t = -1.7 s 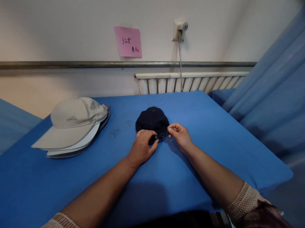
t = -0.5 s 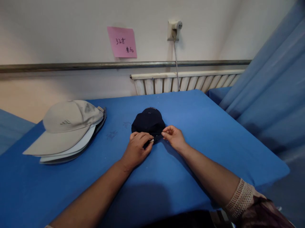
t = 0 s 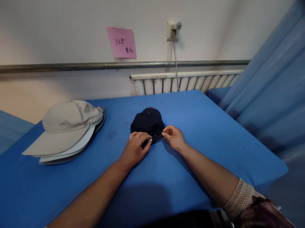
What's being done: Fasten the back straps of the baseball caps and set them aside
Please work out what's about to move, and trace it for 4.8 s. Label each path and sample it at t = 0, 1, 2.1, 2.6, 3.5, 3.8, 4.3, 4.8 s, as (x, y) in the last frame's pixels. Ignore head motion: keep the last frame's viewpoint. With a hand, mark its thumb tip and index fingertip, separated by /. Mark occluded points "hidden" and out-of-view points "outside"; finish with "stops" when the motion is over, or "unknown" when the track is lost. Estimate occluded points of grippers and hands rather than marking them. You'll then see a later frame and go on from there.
right hand: (162, 133)/(164, 133) (164, 130)/(165, 131) (152, 144)/(146, 143) (153, 144)/(149, 140) (157, 141)/(152, 142) (157, 141)/(153, 141) (158, 141)/(154, 141) (158, 144)/(154, 142)

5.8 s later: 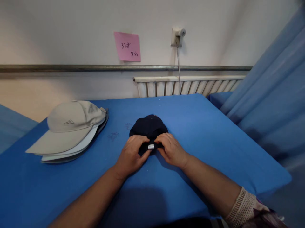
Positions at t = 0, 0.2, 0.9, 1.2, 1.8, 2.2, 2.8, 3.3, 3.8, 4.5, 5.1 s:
left hand: (149, 149)/(150, 142) (152, 152)/(152, 143) (153, 151)/(153, 145) (149, 148)/(151, 146) (148, 145)/(151, 140) (146, 143)/(149, 139) (151, 148)/(154, 144) stops
right hand: (160, 147)/(155, 145) (161, 147)/(154, 142) (160, 147)/(155, 141) (159, 146)/(155, 138) (162, 140)/(158, 138) (159, 141)/(158, 139) (156, 150)/(155, 141) (156, 147)/(154, 143) (155, 146)/(155, 146) (155, 146)/(158, 145) (157, 147)/(155, 147)

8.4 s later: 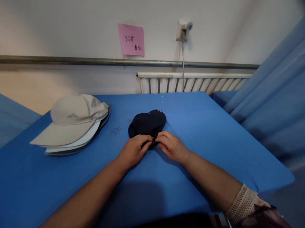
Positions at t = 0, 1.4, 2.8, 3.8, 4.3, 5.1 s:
right hand: (160, 144)/(154, 143) (159, 142)/(157, 144) (159, 143)/(158, 144) (163, 140)/(163, 141) (163, 146)/(163, 146) (162, 141)/(159, 139)

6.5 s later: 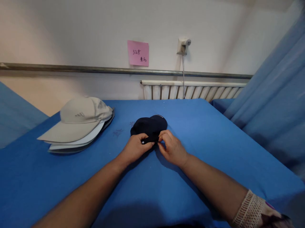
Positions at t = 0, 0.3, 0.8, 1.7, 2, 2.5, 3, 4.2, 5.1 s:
left hand: (154, 143)/(151, 145) (154, 137)/(148, 145) (155, 139)/(151, 145) (145, 147)/(148, 150) (143, 148)/(143, 151) (145, 151)/(145, 152) (146, 151)/(146, 153) (149, 152)/(156, 151) (147, 151)/(148, 152)
right hand: (161, 144)/(158, 142) (161, 141)/(158, 140) (162, 142)/(159, 141) (161, 144)/(162, 146) (156, 152)/(153, 145) (155, 154)/(154, 148) (159, 151)/(156, 148) (160, 151)/(157, 151) (157, 152)/(152, 148)

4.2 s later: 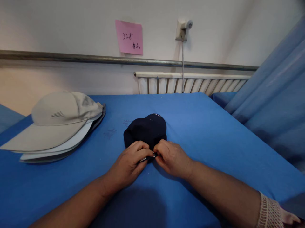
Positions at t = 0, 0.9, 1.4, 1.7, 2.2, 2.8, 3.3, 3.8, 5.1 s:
navy baseball cap: (146, 133) (145, 133) (145, 133) (147, 133) (149, 133) (150, 135) (151, 135) (152, 139) (148, 147)
left hand: (146, 158)/(155, 157) (143, 156)/(145, 159) (146, 158)/(149, 161) (135, 154)/(140, 153) (145, 157)/(140, 160) (141, 151)/(142, 149) (134, 148)/(135, 146) (137, 150)/(136, 148) (133, 151)/(136, 147)
right hand: (159, 155)/(155, 156) (156, 157)/(150, 152) (155, 161)/(152, 155) (160, 151)/(157, 148) (165, 152)/(159, 148) (157, 148)/(159, 144) (158, 142)/(163, 136) (164, 139)/(174, 148) (145, 176)/(160, 166)

